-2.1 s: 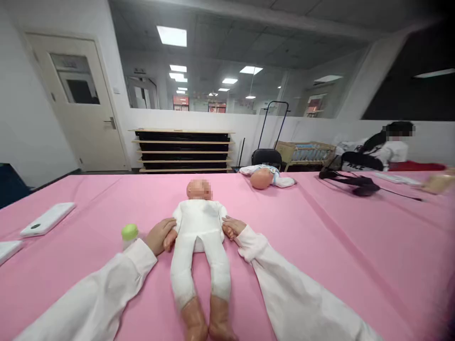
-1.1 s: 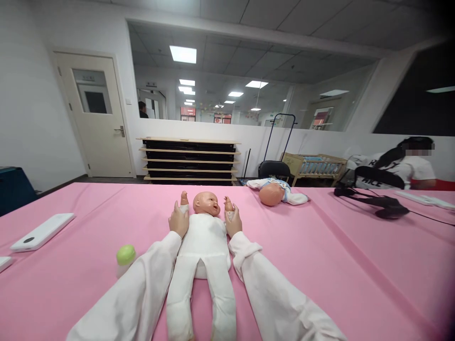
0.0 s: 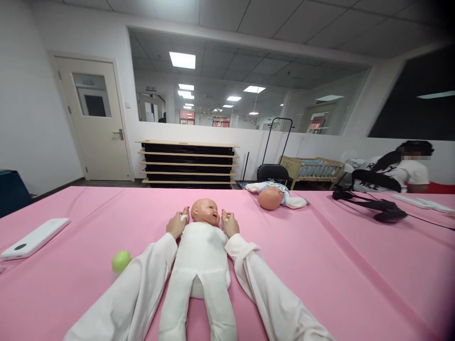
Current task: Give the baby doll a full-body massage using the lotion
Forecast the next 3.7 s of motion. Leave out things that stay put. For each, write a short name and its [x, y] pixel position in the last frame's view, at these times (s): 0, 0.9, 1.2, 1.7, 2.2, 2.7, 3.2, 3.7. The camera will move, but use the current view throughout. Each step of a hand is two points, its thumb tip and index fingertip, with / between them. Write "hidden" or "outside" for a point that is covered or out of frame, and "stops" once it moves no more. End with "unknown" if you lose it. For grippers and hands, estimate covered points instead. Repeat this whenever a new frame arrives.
baby doll with white cloth body: [202, 259] [203, 277] [202, 267] [203, 265] [202, 266] [202, 264] stops
left hand: [186, 217]/[184, 215] [173, 269]/[179, 250] [186, 213]/[179, 207] [181, 214]/[171, 203] [166, 277]/[175, 273] [187, 208]/[180, 210] [172, 217]/[162, 213] [167, 223]/[155, 213]
right hand: [222, 212]/[225, 214] [237, 267]/[233, 251] [223, 211]/[226, 206] [231, 216]/[236, 207] [243, 282]/[231, 274] [223, 208]/[223, 208] [240, 216]/[252, 213] [237, 224]/[246, 216]

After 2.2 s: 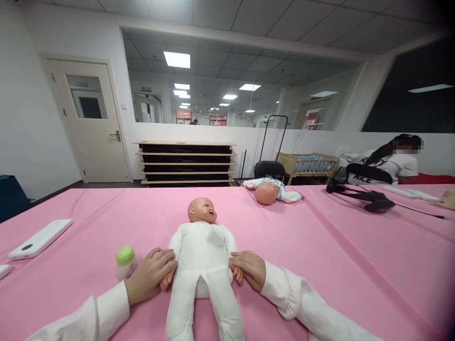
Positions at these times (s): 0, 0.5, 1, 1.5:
left hand: [169, 269]/[178, 265] [187, 205]/[181, 207] [172, 215]/[163, 211] [168, 220]/[156, 211]
right hand: [242, 271]/[231, 264] [222, 204]/[222, 204] [238, 211]/[249, 208] [235, 219]/[244, 211]

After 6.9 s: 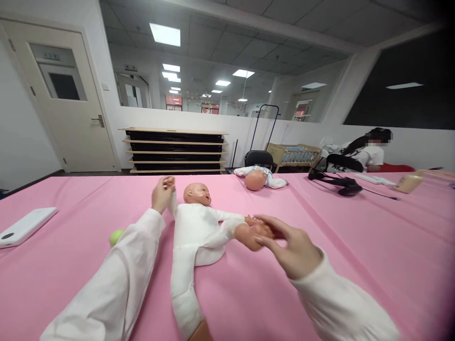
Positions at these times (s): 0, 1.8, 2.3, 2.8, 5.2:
left hand: [173, 188]/[170, 180] [179, 193]/[178, 186] [147, 197]/[143, 196] [209, 213]/[212, 214] [195, 274]/[188, 251]
right hand: [257, 237]/[254, 220] [225, 261]/[220, 255] [263, 313]/[263, 303] [177, 262]/[174, 263] [243, 239]/[239, 234]

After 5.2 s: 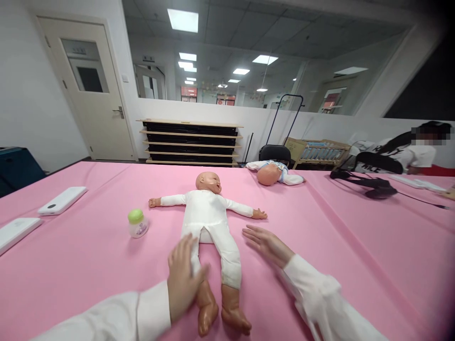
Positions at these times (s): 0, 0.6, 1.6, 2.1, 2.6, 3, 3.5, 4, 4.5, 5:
left hand: [201, 255]/[196, 235] [179, 315]/[186, 287] [200, 218]/[210, 215] [145, 278]/[142, 278] [217, 229]/[226, 232] [162, 227]/[158, 229] [144, 235]/[147, 226] [208, 230]/[216, 232] [155, 275]/[149, 272] [185, 321]/[182, 318]
right hand: [250, 230]/[246, 225] [251, 202]/[248, 197] [228, 182]/[227, 178] [262, 203]/[261, 200] [207, 198]/[200, 199] [257, 195]/[257, 193] [255, 185]/[256, 182] [205, 199]/[199, 198] [262, 216]/[263, 210] [265, 216]/[265, 209]

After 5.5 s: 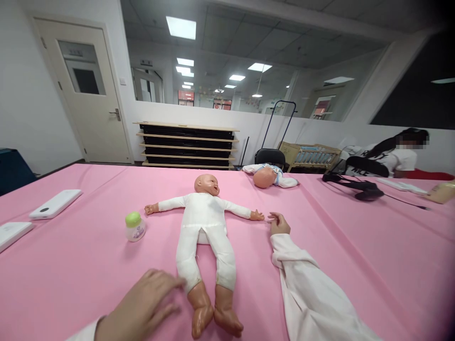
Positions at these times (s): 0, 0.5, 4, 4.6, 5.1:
left hand: [177, 302]/[188, 282] [258, 208]/[256, 204] [154, 197]/[151, 196] [150, 197]/[156, 197] [152, 197]/[157, 195]
right hand: [271, 220]/[269, 214] [257, 220]/[259, 218] unknown

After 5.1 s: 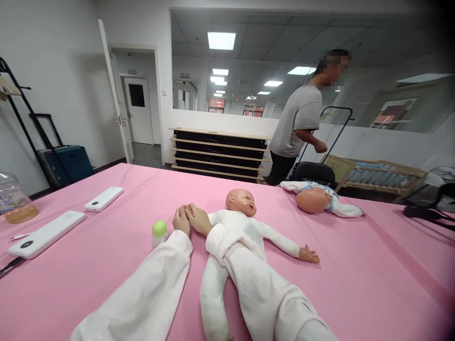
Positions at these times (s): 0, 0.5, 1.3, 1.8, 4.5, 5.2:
baby doll with white cloth body: [235, 241] [236, 244] [243, 252] [241, 252] [247, 261] [248, 267]
left hand: [182, 207]/[187, 206] [178, 209]/[181, 209] [205, 316]/[213, 301] unknown
right hand: [186, 207]/[188, 211] [185, 211]/[184, 213] outside outside outside outside

